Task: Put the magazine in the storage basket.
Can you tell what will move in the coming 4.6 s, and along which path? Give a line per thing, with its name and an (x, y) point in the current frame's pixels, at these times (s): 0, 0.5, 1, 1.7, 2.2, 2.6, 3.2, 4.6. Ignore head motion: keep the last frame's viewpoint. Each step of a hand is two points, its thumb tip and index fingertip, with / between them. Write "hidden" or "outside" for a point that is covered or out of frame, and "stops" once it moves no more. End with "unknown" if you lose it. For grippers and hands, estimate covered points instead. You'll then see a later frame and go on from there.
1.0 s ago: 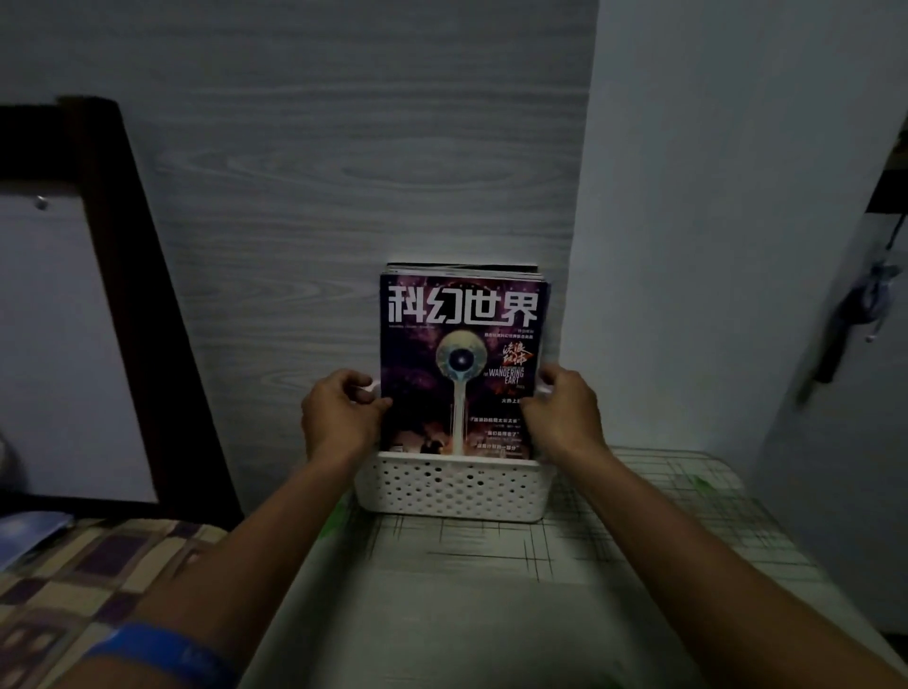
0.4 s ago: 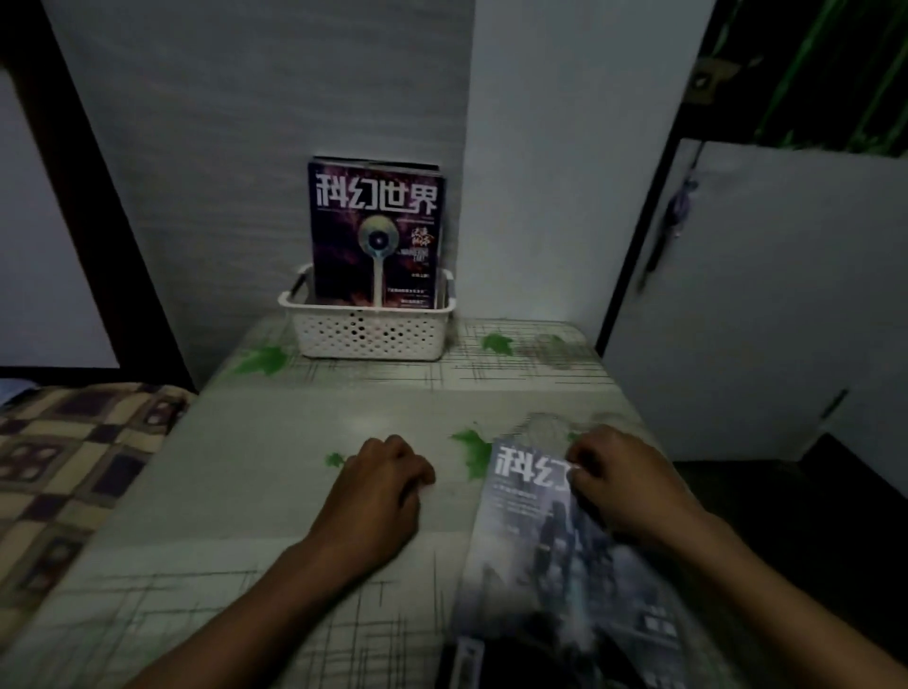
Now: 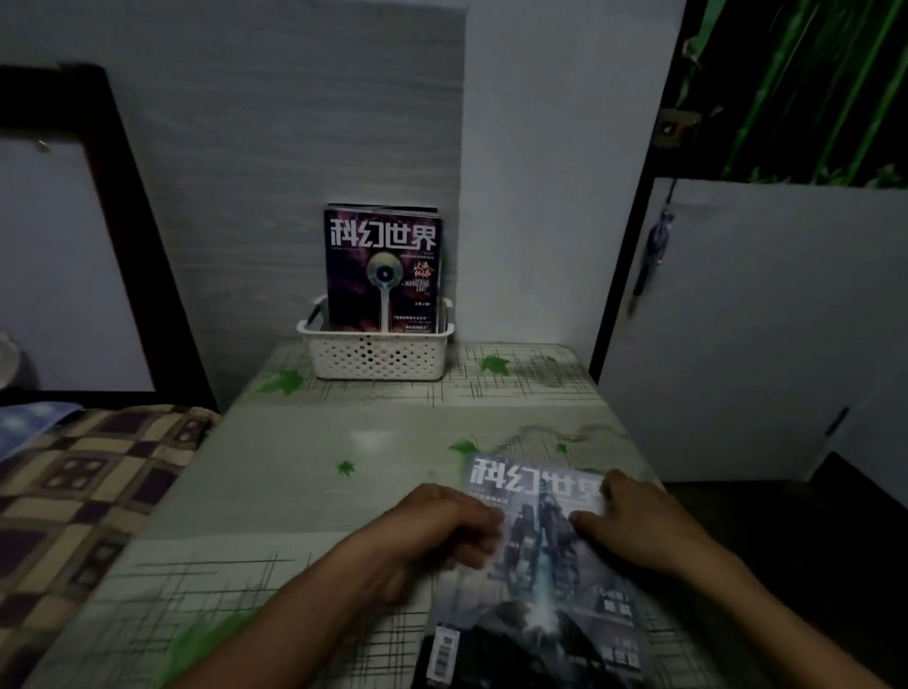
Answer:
gray magazine with spaceship cover: (536, 580) (494, 567) (441, 436) (381, 237) (385, 286) (385, 286) (412, 352) (414, 342)
white perforated storage basket: (377, 352) (377, 352) (377, 352) (377, 352) (377, 352) (384, 361) (409, 433) (417, 438)
stack of magazines with purple front cover: (383, 273) (383, 273) (383, 273) (383, 273) (383, 273) (383, 273) (401, 254) (413, 244)
left hand: (505, 528)/(498, 530) (446, 487)/(427, 469) (394, 420)/(397, 397) (326, 241)/(329, 223) (318, 314)/(303, 289) (318, 338)/(315, 316) (334, 398)/(326, 358) (393, 363)/(373, 318)
right hand: (563, 509)/(594, 487) (515, 523)/(552, 513) (506, 432)/(498, 442) (438, 242)/(436, 243) (432, 298)/(438, 288) (447, 330)/(439, 338) (482, 390)/(478, 386) (434, 313)/(454, 291)

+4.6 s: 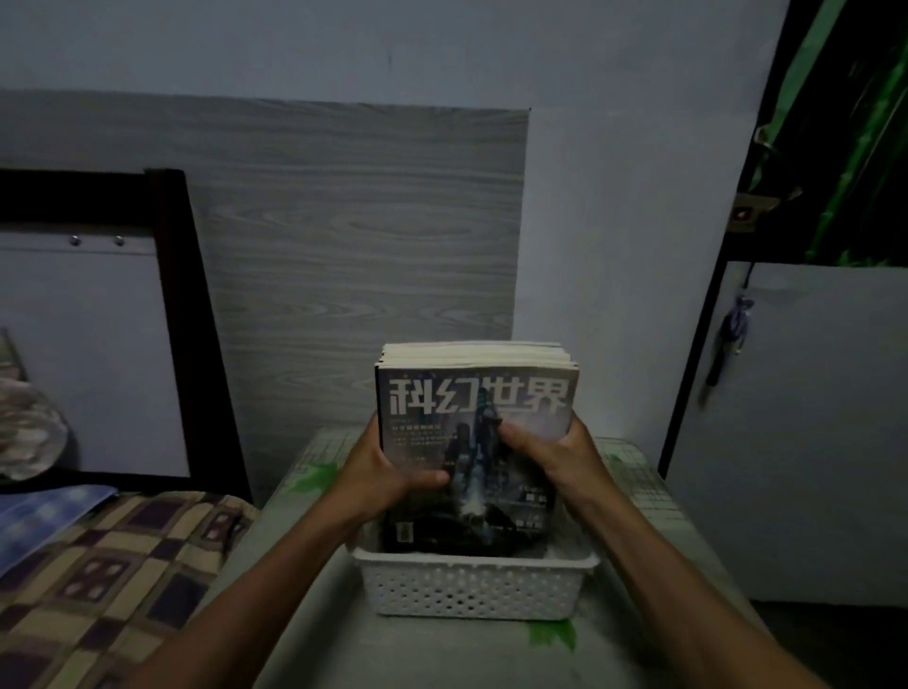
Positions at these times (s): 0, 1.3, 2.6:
gray magazine with spaceship cover: (472, 463) (455, 387) (462, 374)
white perforated storage basket: (474, 584) (458, 482) (457, 462)
stack of magazines with purple front cover: (475, 354) (459, 302) (463, 297)
left hand: (447, 486)/(425, 425) (404, 416)/(387, 410) (411, 392)/(415, 360)
right hand: (498, 433)/(515, 397) (481, 395)/(494, 358) (506, 382)/(507, 372)

